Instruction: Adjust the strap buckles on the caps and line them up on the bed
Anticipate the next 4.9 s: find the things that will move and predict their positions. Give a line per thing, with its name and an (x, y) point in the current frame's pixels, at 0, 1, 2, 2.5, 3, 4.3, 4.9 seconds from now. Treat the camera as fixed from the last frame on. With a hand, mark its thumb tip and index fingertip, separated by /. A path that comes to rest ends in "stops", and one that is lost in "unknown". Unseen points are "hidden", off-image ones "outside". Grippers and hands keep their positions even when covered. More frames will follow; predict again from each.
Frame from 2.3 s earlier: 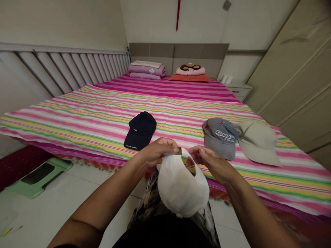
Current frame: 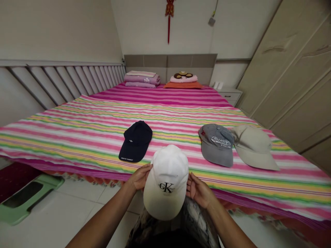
white CK cap: (167, 181) (196, 175) (192, 129) (191, 131) (180, 138) stops
navy blue cap: (137, 141) (137, 141) (137, 141) (137, 141) (137, 141) (132, 133) (174, 170)
left hand: (154, 167)/(156, 166) (166, 162)/(170, 157) (178, 129)/(181, 131) (177, 139)/(178, 136) (145, 164)/(144, 162) (122, 152)/(121, 151) (146, 179)/(154, 174)
right hand: (189, 172)/(185, 175) (212, 161)/(193, 160) (192, 148)/(194, 150) (193, 153)/(197, 155) (187, 170)/(190, 168) (171, 179)/(173, 179) (192, 155)/(187, 147)

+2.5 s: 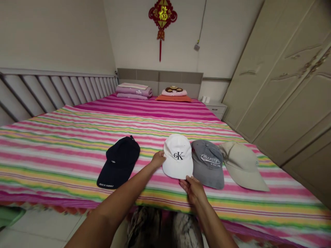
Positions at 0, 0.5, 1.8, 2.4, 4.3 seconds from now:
white CK cap: (178, 156) (163, 174) stops
navy blue cap: (120, 161) (120, 161) (115, 153) (161, 202) (162, 233)
left hand: (167, 157)/(168, 153) (129, 191)/(128, 188) (101, 177)/(100, 177) (125, 217)/(137, 207) (136, 182)/(144, 186)
right hand: (183, 174)/(188, 176) (177, 197)/(180, 194) (158, 212)/(161, 210) (180, 186)/(175, 174) (189, 205)/(182, 202)

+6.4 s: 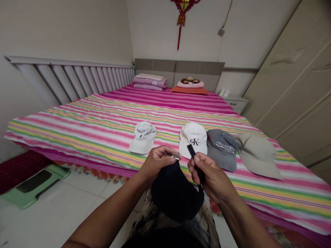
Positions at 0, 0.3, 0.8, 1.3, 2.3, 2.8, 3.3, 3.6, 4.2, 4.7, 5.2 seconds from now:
navy blue cap: (176, 192) (172, 198) (172, 200) (172, 200) (173, 202) (173, 203) stops
left hand: (177, 160)/(177, 155) (174, 156)/(174, 153) (174, 159)/(175, 155) (175, 164)/(178, 158) (177, 167)/(176, 158) (179, 168)/(179, 159) (177, 166)/(176, 158) (176, 166)/(176, 159) (177, 170)/(177, 161) (175, 169)/(175, 160) (160, 149)/(177, 163)
right hand: (193, 156)/(193, 166) (187, 162)/(190, 175) (185, 162)/(187, 173) (183, 162)/(186, 171) (182, 162)/(185, 171) (181, 163)/(184, 171) (182, 163)/(183, 168) (182, 167)/(184, 172) (181, 166)/(181, 171) (180, 170)/(183, 175) (180, 170)/(184, 176)

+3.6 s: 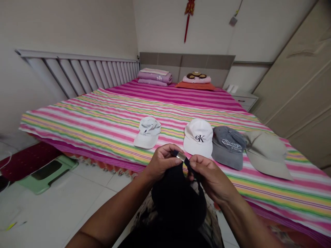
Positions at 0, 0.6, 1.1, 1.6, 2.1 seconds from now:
left hand: (183, 161)/(182, 154) (183, 165)/(183, 157) (181, 164)/(181, 156) (166, 143)/(184, 158) (177, 166)/(177, 165)

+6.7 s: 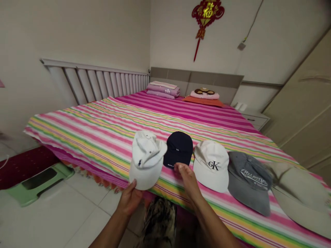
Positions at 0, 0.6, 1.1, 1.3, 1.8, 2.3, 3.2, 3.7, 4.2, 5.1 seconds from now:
pale cap with contrast stitching: (147, 158) (178, 218) outside hidden hidden hidden hidden hidden hidden hidden
left hand: (138, 180)/(139, 168) (143, 176)/(149, 175) unknown
right hand: (180, 163)/(176, 162) (201, 210)/(191, 199) outside/(226, 229) outside outside outside outside outside outside outside

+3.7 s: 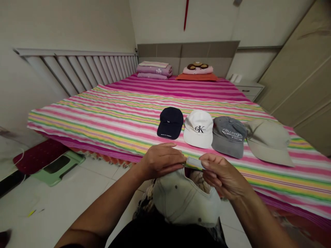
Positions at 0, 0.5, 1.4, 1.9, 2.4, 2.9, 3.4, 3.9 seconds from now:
pale cap with contrast stitching: (186, 198) (185, 198) (184, 201) (184, 202) (184, 200) (183, 199) (180, 200) (178, 202)
left hand: (181, 168)/(188, 163) (183, 165)/(186, 157) (187, 169)/(190, 164) (189, 170)/(191, 158) (184, 168)/(180, 144) (186, 166)/(179, 142) (172, 142)/(186, 144) (184, 163)/(183, 165)
right hand: (202, 160)/(202, 163) (197, 161)/(200, 167) (195, 163)/(199, 169) (191, 160)/(193, 168) (191, 160)/(191, 166) (192, 160)/(194, 170) (191, 161)/(194, 168) (189, 163)/(192, 168)

